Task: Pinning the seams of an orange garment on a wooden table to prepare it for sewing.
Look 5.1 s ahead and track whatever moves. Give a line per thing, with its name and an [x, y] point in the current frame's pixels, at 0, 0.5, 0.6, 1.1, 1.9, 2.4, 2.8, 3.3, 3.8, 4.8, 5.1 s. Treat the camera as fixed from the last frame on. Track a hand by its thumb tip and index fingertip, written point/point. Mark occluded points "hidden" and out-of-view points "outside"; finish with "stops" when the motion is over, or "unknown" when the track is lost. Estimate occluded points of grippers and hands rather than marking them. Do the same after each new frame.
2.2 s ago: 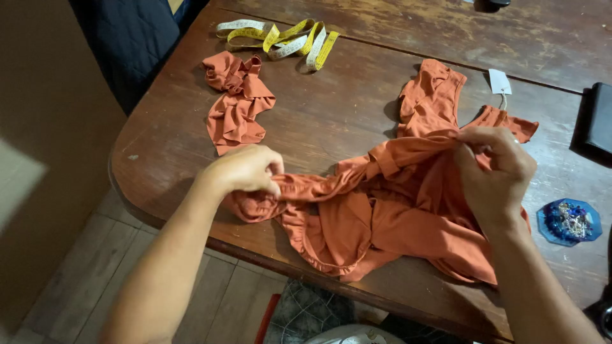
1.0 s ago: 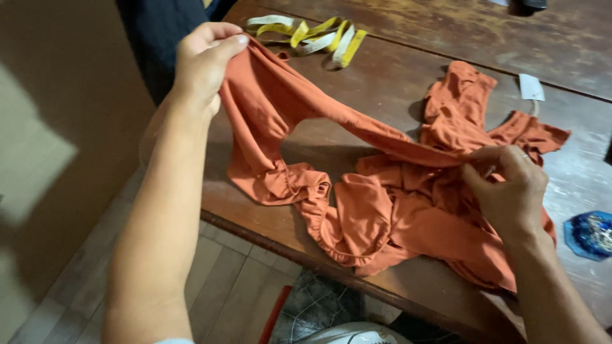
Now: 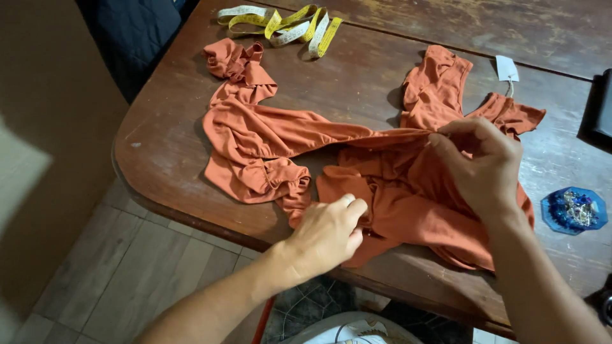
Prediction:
large orange garment with white tag: [397, 182] [401, 173] [399, 174] [395, 175] [391, 179] [388, 175] [388, 171] [386, 170] [388, 169] [397, 170] [437, 177]
left hand: [356, 227]/[354, 222] [382, 221]/[383, 215] [382, 222]/[384, 216] [356, 259]/[315, 247] [214, 196]/[193, 198] [124, 68]/[114, 71] [138, 70]/[133, 71] [143, 78]/[147, 70] [154, 61]/[154, 56] [155, 33]/[160, 2] [410, 86]/[407, 66]
right hand: [434, 135]/[442, 134] [402, 215]/[391, 208] [397, 225]/[389, 216] [423, 206]/[422, 196] [469, 178]/[468, 171] [451, 192]/[451, 187] [428, 205]/[433, 196] [434, 196]/[434, 189] [412, 222]/[415, 207] [503, 50]/[485, 38] [535, 61]/[529, 54]

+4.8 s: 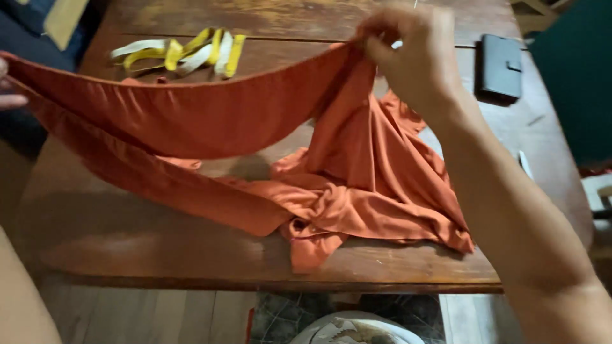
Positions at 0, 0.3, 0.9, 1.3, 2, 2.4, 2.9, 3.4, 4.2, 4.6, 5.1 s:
large orange garment with white tag: [330, 167] [358, 166] [372, 169] [368, 168] [362, 169] [369, 160] [348, 111] [343, 169] [335, 169] [332, 169] [331, 154]
left hand: [44, 89]/[40, 56] [293, 94]/[288, 76] [394, 233]/[393, 222] [340, 224]/[348, 221] [353, 231]/[355, 223] [274, 175]/[280, 172] outside [204, 144]/[218, 141] [208, 124]/[213, 108] [192, 61]/[203, 64] unknown
right hand: [373, 42]/[354, 35] [415, 42]/[409, 37] [430, 134]/[437, 138] [416, 116]/[423, 122] [469, 73]/[472, 68] [512, 43]/[521, 39] outside [500, 152]/[502, 148] [364, 218]/[362, 207] [360, 211]/[361, 210] [368, 205]/[369, 201]

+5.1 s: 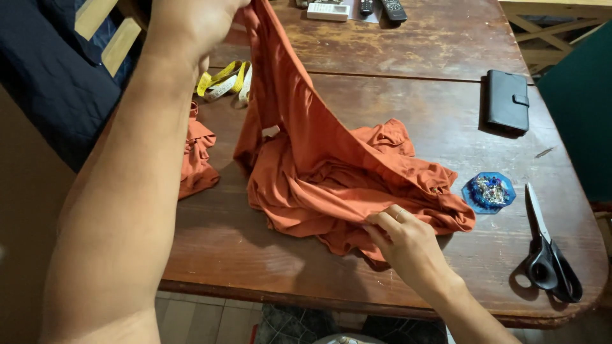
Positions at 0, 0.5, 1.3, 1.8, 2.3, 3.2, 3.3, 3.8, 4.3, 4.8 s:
large orange garment with white tag: [335, 177] [350, 187] [351, 185] [346, 185] [345, 183] [345, 186] stops
right hand: [367, 226]/[368, 222] [363, 287]/[367, 285] [368, 274]/[371, 271] [370, 264]/[371, 257] [374, 257]/[379, 249] [376, 255]/[380, 247] [376, 257]/[381, 250] [375, 260]/[377, 259] [372, 265]/[373, 265] [372, 267]/[371, 264]

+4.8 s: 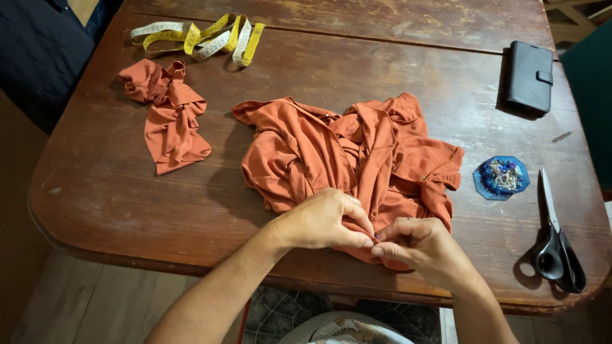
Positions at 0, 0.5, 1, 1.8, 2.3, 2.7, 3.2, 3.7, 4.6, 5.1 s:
left hand: [370, 244]/[372, 237] [366, 234]/[371, 228] [369, 234]/[369, 228] [359, 230]/[365, 229] [358, 229]/[364, 227] [356, 230]/[364, 228] [358, 230]/[363, 229] [359, 226]/[360, 225] stops
right hand: [374, 252]/[374, 249] [374, 242]/[375, 233] [389, 226]/[386, 220] [385, 233]/[384, 227] [388, 229]/[383, 225] [385, 228]/[383, 224] [379, 239]/[379, 232] [369, 242]/[366, 236] [372, 235]/[370, 232] [384, 227]/[382, 226]

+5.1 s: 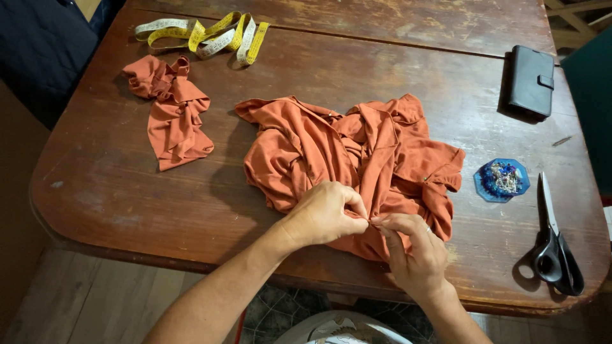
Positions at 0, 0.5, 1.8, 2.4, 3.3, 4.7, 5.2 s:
left hand: [361, 223]/[365, 223] [360, 225]/[364, 224] [359, 229]/[363, 226] [362, 234]/[366, 230] [361, 232]/[368, 225] [359, 229]/[363, 226] [359, 235]/[341, 228]
right hand: [387, 227]/[385, 225] [385, 226]/[383, 224] [381, 221]/[380, 218] [377, 214]/[375, 210] [377, 211]/[374, 209] [368, 231]/[372, 228] [374, 220]/[372, 224]

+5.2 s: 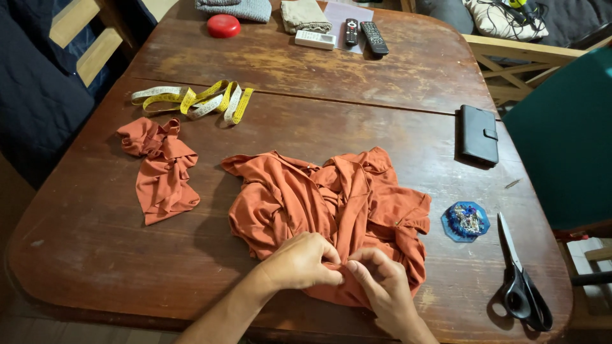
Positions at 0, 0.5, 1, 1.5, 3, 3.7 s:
left hand: [336, 278]/[318, 272] [332, 283]/[321, 278] [332, 282]/[324, 279] [333, 280]/[328, 279] [336, 305]/[331, 293] [320, 307]/[313, 301]
right hand: [350, 263]/[349, 267] [351, 260]/[348, 262] [347, 264]/[345, 262] [343, 271]/[347, 264] [395, 275]/[397, 267] [410, 219]/[395, 216]

